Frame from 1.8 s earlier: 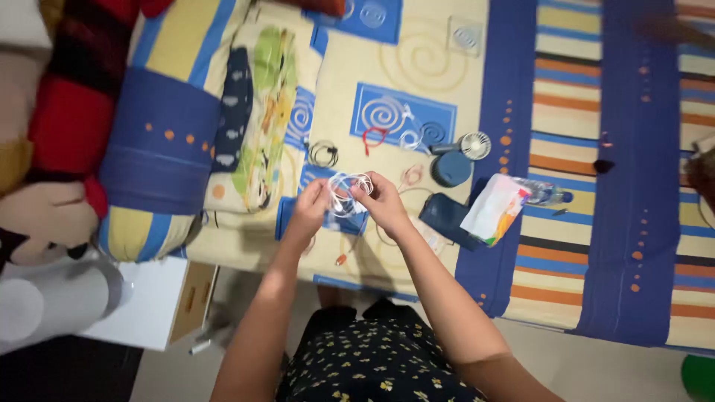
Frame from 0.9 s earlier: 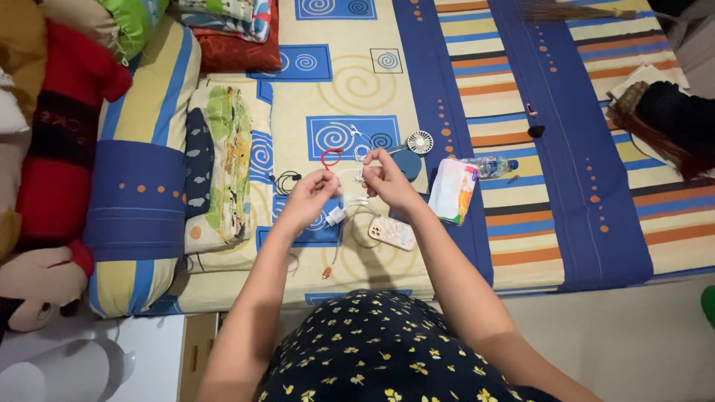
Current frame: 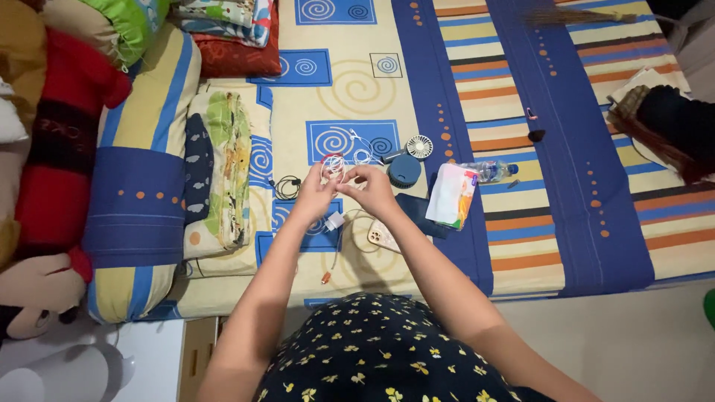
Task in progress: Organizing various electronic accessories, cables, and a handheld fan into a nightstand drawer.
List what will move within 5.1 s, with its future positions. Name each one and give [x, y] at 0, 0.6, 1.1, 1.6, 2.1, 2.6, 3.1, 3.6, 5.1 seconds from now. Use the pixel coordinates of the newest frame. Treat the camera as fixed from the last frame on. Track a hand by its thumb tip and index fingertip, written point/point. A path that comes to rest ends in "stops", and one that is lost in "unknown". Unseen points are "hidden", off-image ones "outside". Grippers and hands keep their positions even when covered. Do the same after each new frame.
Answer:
white coiled earphones: [333, 170] [336, 177] [339, 175] [340, 192] [326, 195] [344, 221] [335, 209] [339, 232] [419, 196]
dark blue zip pouch: [418, 214] [418, 214] [418, 214] [418, 214] [418, 214] [418, 214] [418, 214] [418, 214] [408, 195]
left hand: [337, 181]/[330, 174] [329, 178]/[326, 175] [318, 168]/[328, 171] [333, 174]/[335, 188] [307, 171]/[314, 171] [347, 225]/[346, 234] [318, 189]/[321, 199] [341, 223]/[346, 234] [405, 195]/[410, 173]
right hand: [338, 187]/[345, 181] [370, 169]/[372, 167] [358, 179]/[360, 173] [345, 191]/[338, 193] [347, 210]/[352, 217] [350, 196]/[357, 206] [337, 225]/[342, 231] [337, 218]/[343, 225] [420, 192]/[418, 192]

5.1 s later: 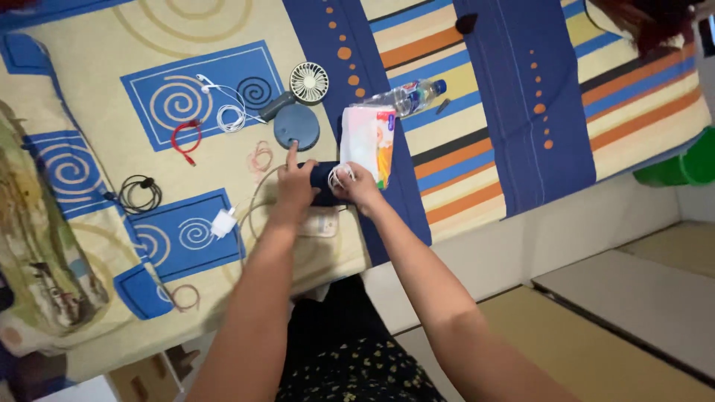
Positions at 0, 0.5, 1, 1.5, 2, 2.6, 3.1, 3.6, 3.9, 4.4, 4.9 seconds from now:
white coiled earphones: [341, 175] [391, 162] [336, 185] [309, 200] [308, 200] hidden hidden hidden hidden hidden hidden
dark blue zip pouch: [324, 184] [322, 193] [312, 197] [305, 200] [305, 201] [306, 209] [314, 209] [319, 204] [330, 202] [335, 210] [333, 213]
small pink coiled cable: [184, 297] [184, 297] [184, 297] [184, 297] [184, 297] [184, 297] [193, 291] [303, 212] hidden hidden hidden
left hand: [319, 187]/[318, 152] [302, 206]/[304, 198] [307, 206]/[298, 193] [311, 211]/[296, 193] [296, 204]/[290, 200] [286, 208]/[275, 206] [207, 290]/[203, 290] [293, 219]/[303, 215] [307, 199]/[296, 194] [308, 206]/[313, 198] [348, 240]/[335, 232]
right hand: [341, 171]/[339, 169] [389, 155]/[387, 151] [336, 184]/[332, 178] [326, 197]/[319, 192] [321, 214]/[313, 189] [329, 195]/[326, 186] [335, 208]/[330, 202] [340, 210]/[339, 202] [348, 214]/[348, 206] [358, 205]/[359, 196] [328, 184]/[327, 183]

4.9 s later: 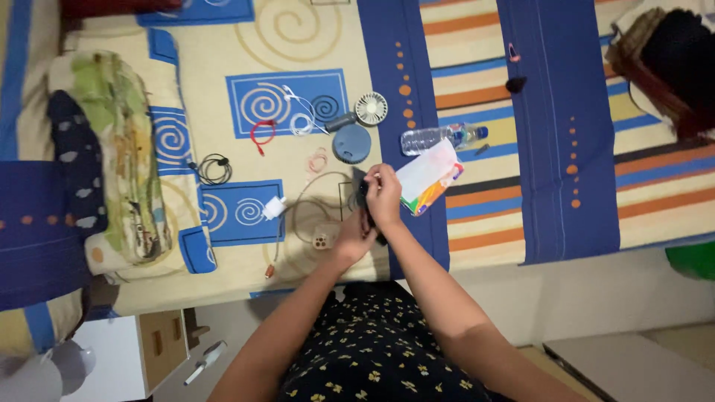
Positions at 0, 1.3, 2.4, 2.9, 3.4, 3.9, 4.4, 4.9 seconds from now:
dark blue zip pouch: [368, 207] [252, 181] [295, 267] [266, 225] [251, 230] stops
wood-front nightstand drawer: [152, 347] [152, 347] [152, 347] [152, 347] [152, 347] [166, 317] [180, 316] [199, 329]
left hand: [378, 229]/[368, 220] [183, 173]/[183, 171] [304, 286]/[295, 280] [276, 310]/[278, 309] [216, 317]/[212, 319] [183, 326]/[165, 326] [198, 322]/[189, 318] [195, 328]/[195, 323]
right hand: [373, 177]/[373, 175] [327, 175]/[323, 173] [314, 278]/[313, 269] [276, 229]/[281, 224] [201, 317]/[187, 315] [183, 312]/[170, 313] [200, 314]/[191, 317] [226, 328]/[216, 328]

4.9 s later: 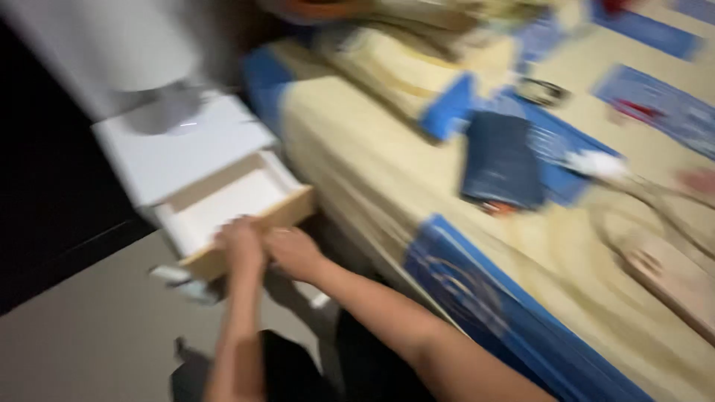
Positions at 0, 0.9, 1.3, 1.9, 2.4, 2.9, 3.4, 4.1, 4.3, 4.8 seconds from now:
red coiled cable: [637, 109] [637, 109] [660, 94] [647, 104] [474, 34] [260, 176] [263, 221] [246, 219] [252, 223] [294, 211]
white earphones with loose earbuds: hidden hidden outside outside outside [283, 80] [245, 156] [241, 181] [331, 172] [331, 172]
wood-front nightstand drawer: [248, 232] [275, 225] stops
left hand: [250, 224]/[254, 223] [530, 118]/[529, 108] [627, 97]/[641, 83] [627, 115]/[621, 110] [459, 22]/[466, 35] [257, 168]/[259, 173] [254, 218]/[256, 218] [250, 240]/[234, 224] [245, 234]/[244, 230] [299, 221]/[281, 204]
right hand: [271, 264]/[268, 246] [714, 125]/[711, 137] [708, 146]/outside [714, 131]/[708, 131] outside [292, 88]/[291, 91] [273, 185]/[273, 192] [274, 210]/[272, 205] [296, 212]/[280, 203] [336, 204]/[326, 194]

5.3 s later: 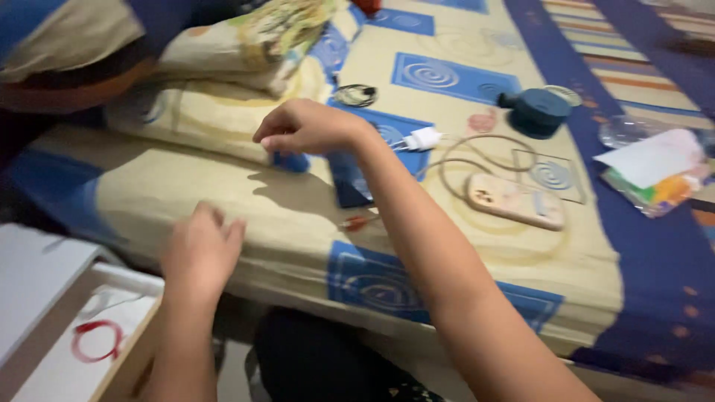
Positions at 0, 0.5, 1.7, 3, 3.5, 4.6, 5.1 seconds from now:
black coiled cable: [355, 95] [346, 100] [37, 352] outside stops
white charger with beige cable: [421, 138] [421, 138] [421, 138] [421, 138] [391, 139] hidden outside
phone in pink case: [515, 201] [515, 201] [515, 201] [515, 201] [434, 176] [520, 176] [520, 176]
left hand: [244, 220]/[223, 219] [346, 122]/[344, 104] [16, 369]/[35, 372] [348, 154]/[333, 129] [386, 150]/[384, 124] unknown
right hand: [266, 147]/[258, 142] [417, 109]/[415, 105] [40, 332]/[56, 326] [374, 94]/[378, 91] [393, 178]/[411, 151] [177, 27]/[184, 20] [264, 162]/[263, 148]

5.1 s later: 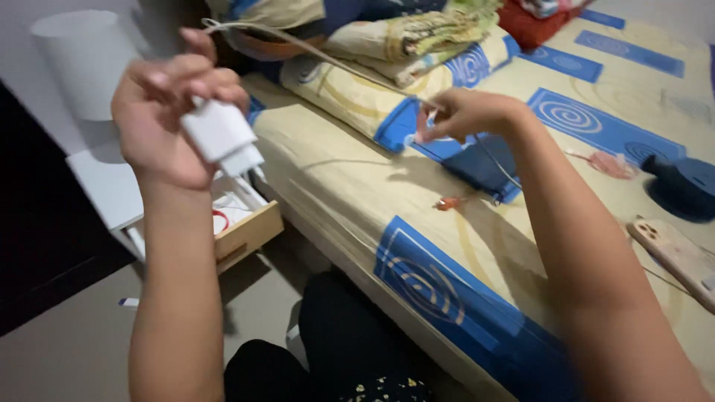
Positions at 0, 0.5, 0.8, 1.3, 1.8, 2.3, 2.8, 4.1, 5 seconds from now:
white charger with beige cable: [221, 134] [158, 237] [154, 236] [181, 270] [168, 280] [159, 265] [182, 271] [159, 262] [177, 280]
left hand: [167, 82]/[192, 50] [160, 166]/[183, 169] [95, 161]/[92, 183] [147, 209]/[163, 225] [163, 221]/[187, 236] [150, 214]/[171, 231] [142, 214]/[152, 224] [142, 190]/[146, 197] [162, 258]/[163, 253]
right hand: [425, 153]/[427, 144] [165, 151]/[175, 148] [171, 164]/[181, 177] [166, 196]/[185, 208] [175, 228]/[193, 231] [183, 257]/[190, 252] [186, 255]/[187, 258] [167, 270]/[158, 261] [185, 269]/[180, 278]

